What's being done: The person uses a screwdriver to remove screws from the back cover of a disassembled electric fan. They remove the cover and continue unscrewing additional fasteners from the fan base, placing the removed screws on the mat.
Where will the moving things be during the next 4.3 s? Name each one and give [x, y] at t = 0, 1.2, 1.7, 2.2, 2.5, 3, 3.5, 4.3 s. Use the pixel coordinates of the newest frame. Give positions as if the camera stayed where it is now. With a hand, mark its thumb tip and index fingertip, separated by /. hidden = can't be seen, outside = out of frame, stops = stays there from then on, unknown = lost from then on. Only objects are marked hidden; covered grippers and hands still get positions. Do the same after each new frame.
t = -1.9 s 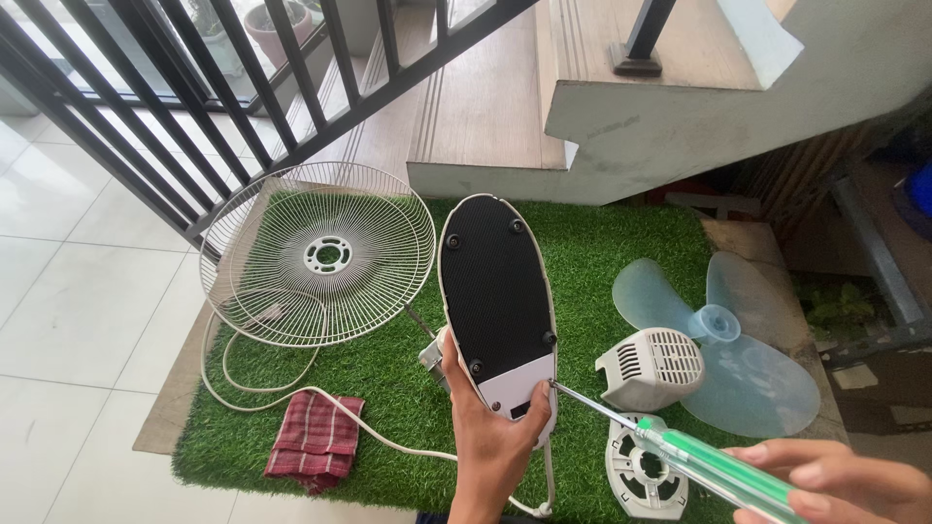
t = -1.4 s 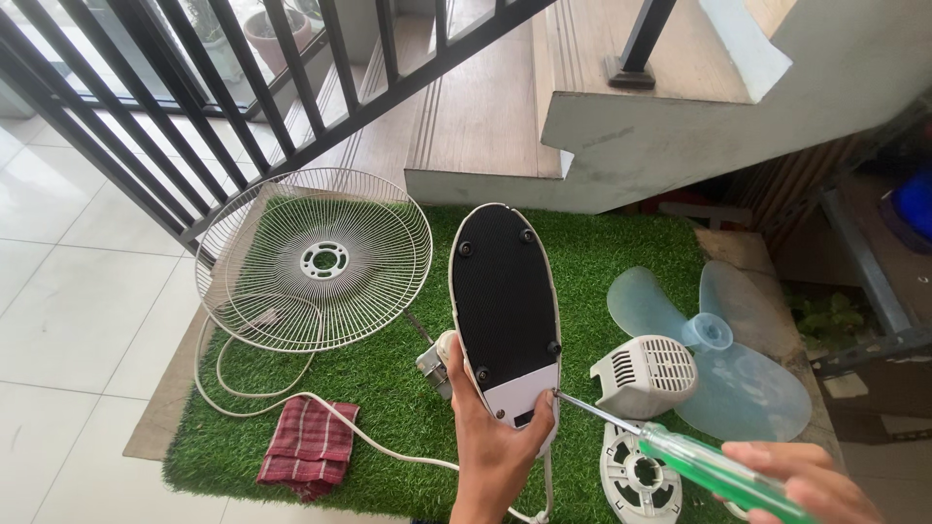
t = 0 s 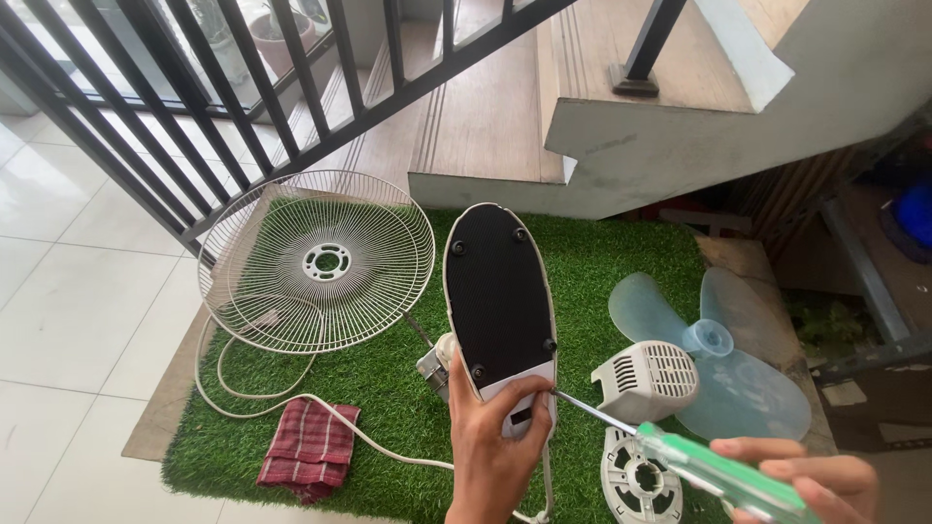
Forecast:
fan body with black oval base: [499, 316] [487, 313] [489, 313] [475, 316] [473, 317] [497, 324] [513, 326] [504, 328]
green-handled screwdriver: [677, 453] [673, 444] [675, 447] [666, 457] [712, 469] [607, 432] [611, 436] [643, 446]
small metal screw: [553, 390] [547, 388] [548, 389] [543, 387] [541, 388] [556, 399] [567, 403] [601, 422]
left hand: [546, 403]/[546, 388] [537, 396]/[542, 381] [545, 400]/[545, 383] [547, 399]/[538, 391] [541, 401]/[534, 392] [556, 425]/[547, 393] [564, 431]/[557, 389] [558, 436]/[543, 394]
right hand: [738, 505]/[787, 472] outside/[775, 476] [705, 489]/[750, 472] [693, 497]/[736, 505] [718, 472]/[731, 430] [558, 418]/[570, 397] [565, 419]/[572, 390] [599, 432]/[601, 426]

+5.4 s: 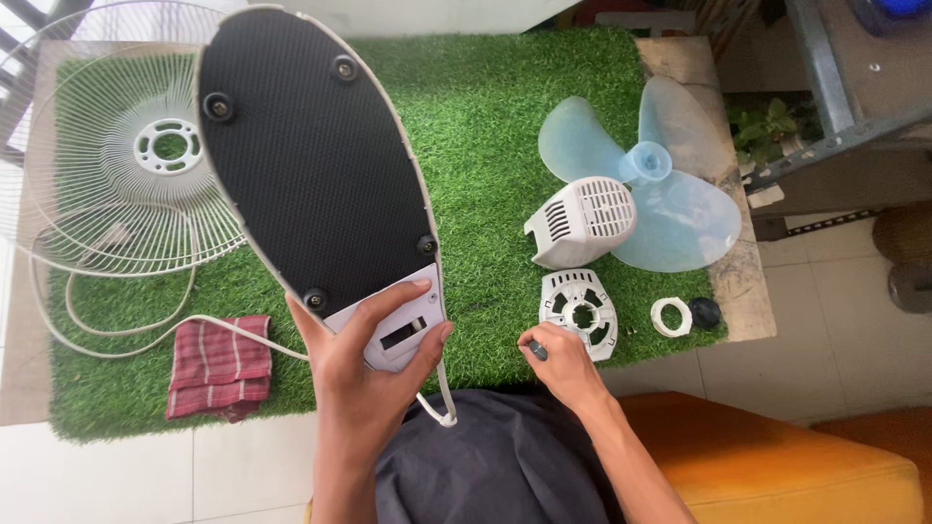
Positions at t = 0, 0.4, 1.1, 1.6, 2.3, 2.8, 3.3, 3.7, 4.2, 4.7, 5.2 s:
fan body with black oval base: [328, 189] [357, 183] [384, 181] [373, 180] [415, 210] [419, 213] [407, 208] [412, 208] [427, 215] [479, 218] [433, 212]
green-handled screwdriver: [537, 349] [531, 356] [533, 355] [532, 356] [591, 375] [563, 434] [542, 436] [524, 437] [492, 464] [560, 422] [521, 416]
small metal screw: hidden hidden hidden hidden hidden [403, 341] [395, 347] [387, 353] [361, 378] [429, 350] [400, 348]
left hand: [448, 332]/[421, 294] [459, 333]/[439, 295] [467, 334]/[450, 289] [462, 334]/[441, 290] [464, 364]/[442, 292] [453, 375]/[429, 289] [456, 370]/[423, 285] [458, 371]/[427, 290] [464, 369]/[431, 293] [486, 370]/[467, 282] [470, 357]/[430, 281]
right hand: [523, 350]/[524, 341] [519, 355]/[520, 347] [520, 356]/[524, 341] [522, 357]/[525, 344] [559, 368]/[557, 366] [704, 497]/[710, 503] unknown

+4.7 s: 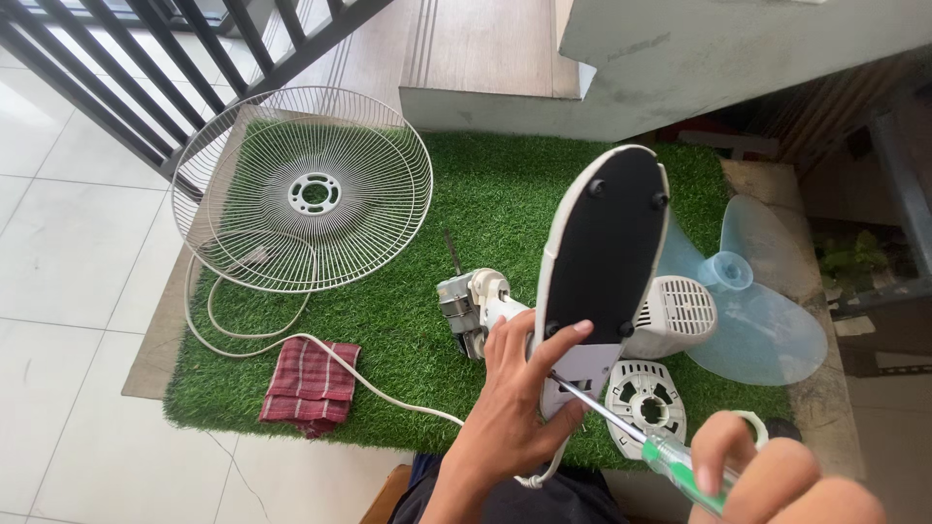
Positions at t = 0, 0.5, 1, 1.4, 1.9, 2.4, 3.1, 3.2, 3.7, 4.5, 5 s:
fan body with black oval base: [600, 277] [564, 265] [553, 262] [553, 258] [584, 274] [570, 266] [553, 261] [553, 260] [544, 257] [549, 260] [567, 265]
green-handled screwdriver: [667, 458] [631, 446] [628, 454] [630, 451] [651, 432] [635, 457] [653, 447] [653, 445] [602, 447] [637, 454] [666, 464]
small metal screw: [552, 374] [528, 367] [526, 367] [522, 363] [539, 378] [527, 373] [512, 373] [512, 372] [506, 371] [513, 372] [526, 373]
left hand: [585, 410]/[585, 327] [574, 394]/[554, 319] [572, 389]/[552, 320] [571, 388]/[550, 315] [586, 402]/[574, 328] [578, 393]/[560, 322] [562, 395]/[548, 323] [564, 396]/[550, 325] [565, 387]/[543, 318] [565, 390]/[547, 321] [573, 395]/[561, 324]
right hand: outside outside [694, 461]/[688, 486] [831, 510]/outside [834, 511]/[794, 509] outside [779, 510]/[748, 511] [795, 491]/[769, 498] outside/[680, 519] [747, 521]/[714, 501] [767, 490]/[719, 465]

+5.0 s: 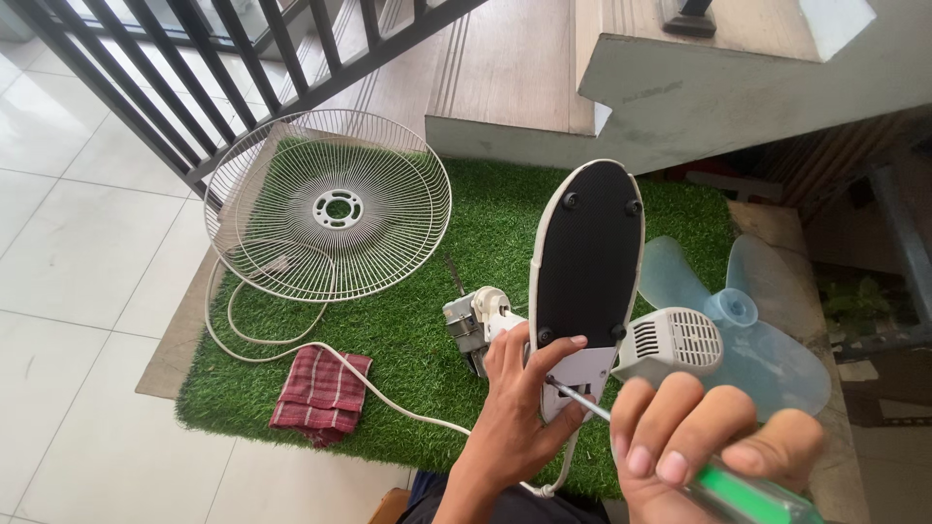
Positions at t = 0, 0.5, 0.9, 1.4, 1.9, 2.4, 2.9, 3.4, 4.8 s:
green-handled screwdriver: [681, 469] [696, 469] [637, 472] [699, 456] [703, 459] [704, 457] [694, 460] [692, 465] [699, 454]
left hand: [585, 412]/[577, 340] [590, 417]/[585, 344] [587, 403]/[539, 314] [592, 389]/[508, 289] [599, 392]/[513, 290] [603, 392]/[518, 292] [601, 393]/[522, 293] [579, 394]/[516, 291] [550, 386]/[507, 292]
right hand: [778, 495]/[732, 471] [751, 512]/[750, 452] [713, 496]/[710, 470] [773, 515]/[757, 471] [758, 515]/[753, 459] [727, 501]/[738, 475] [733, 523]/[737, 488] [737, 521]/[757, 483] [737, 491]/[783, 454]

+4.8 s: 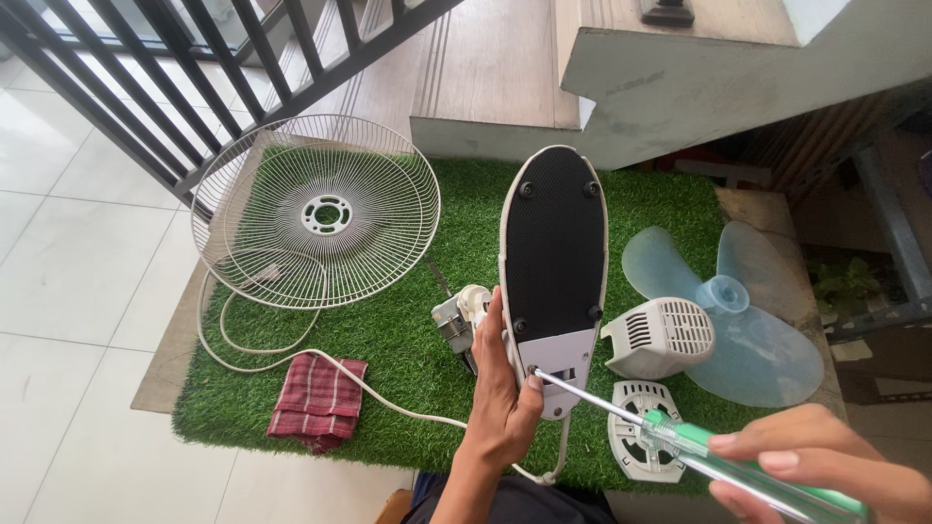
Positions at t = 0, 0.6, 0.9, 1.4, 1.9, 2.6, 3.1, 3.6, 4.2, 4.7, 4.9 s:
fan body with black oval base: [553, 274] [558, 277] [557, 274] [580, 278] [567, 274] [552, 269] [540, 266] [544, 267] [532, 262] [520, 252] [522, 246]
green-handled screwdriver: [686, 442] [688, 440] [670, 452] [684, 449] [680, 433] [673, 429] [728, 428] [572, 375] [647, 394] [634, 468] [627, 468]
small metal screw: [534, 370] [538, 371] [538, 370] [546, 367] [535, 365] [524, 359] [518, 357] [520, 359] [580, 365] [608, 445] [605, 445]
left hand: [538, 384]/[492, 293] [542, 387]/[495, 294] [543, 387]/[497, 294] [545, 371]/[541, 356] [540, 367]/[531, 355] [532, 364]/[525, 348] [529, 361]/[519, 348] [537, 363]/[521, 344] [532, 361]/[516, 337] stops
right hand: [725, 477]/[766, 438] [737, 446]/[782, 416] [718, 497]/[759, 461] [718, 482]/[766, 450] [711, 466]/[783, 424] [712, 462]/[765, 422] [653, 409]/[659, 393] [530, 371]/[537, 354] [583, 386]/[586, 368] [610, 457]/[609, 446] [608, 454]/[606, 442]

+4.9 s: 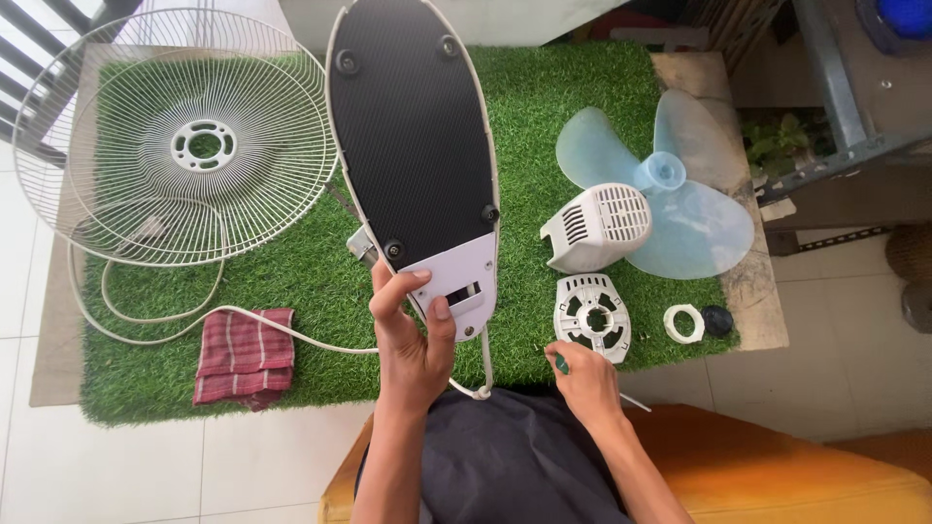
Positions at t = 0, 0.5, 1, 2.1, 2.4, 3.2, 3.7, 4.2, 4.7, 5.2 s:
fan body with black oval base: [415, 163] [410, 161] [427, 164] [440, 168] [431, 166] [435, 168] [456, 171] [423, 167] [394, 166] [387, 163]
green-handled screwdriver: [571, 370] [575, 367] [566, 365] [558, 362] [557, 362] [561, 359] [617, 355] [632, 381] [612, 382] [619, 375]
small metal screw: [548, 354] [552, 350] [541, 347] [535, 348] [536, 347] [538, 347] [528, 360] stops
left hand: [444, 295]/[418, 278] [440, 294]/[415, 277] [451, 297]/[427, 279] [452, 296]/[435, 279] [447, 296]/[427, 277] [446, 298]/[429, 279] [468, 340]/[428, 274] [497, 337]/[444, 274] [493, 333]/[431, 278] [490, 328]/[429, 274]
right hand: [553, 360]/[550, 348] [552, 354]/[554, 343] [544, 354]/[543, 339] [535, 353]/[534, 341] [536, 354]/[536, 340] [542, 353]/[542, 338] [630, 325]/[604, 297] [729, 389]/[673, 364] [684, 408]/[658, 380] [690, 399]/[663, 370]

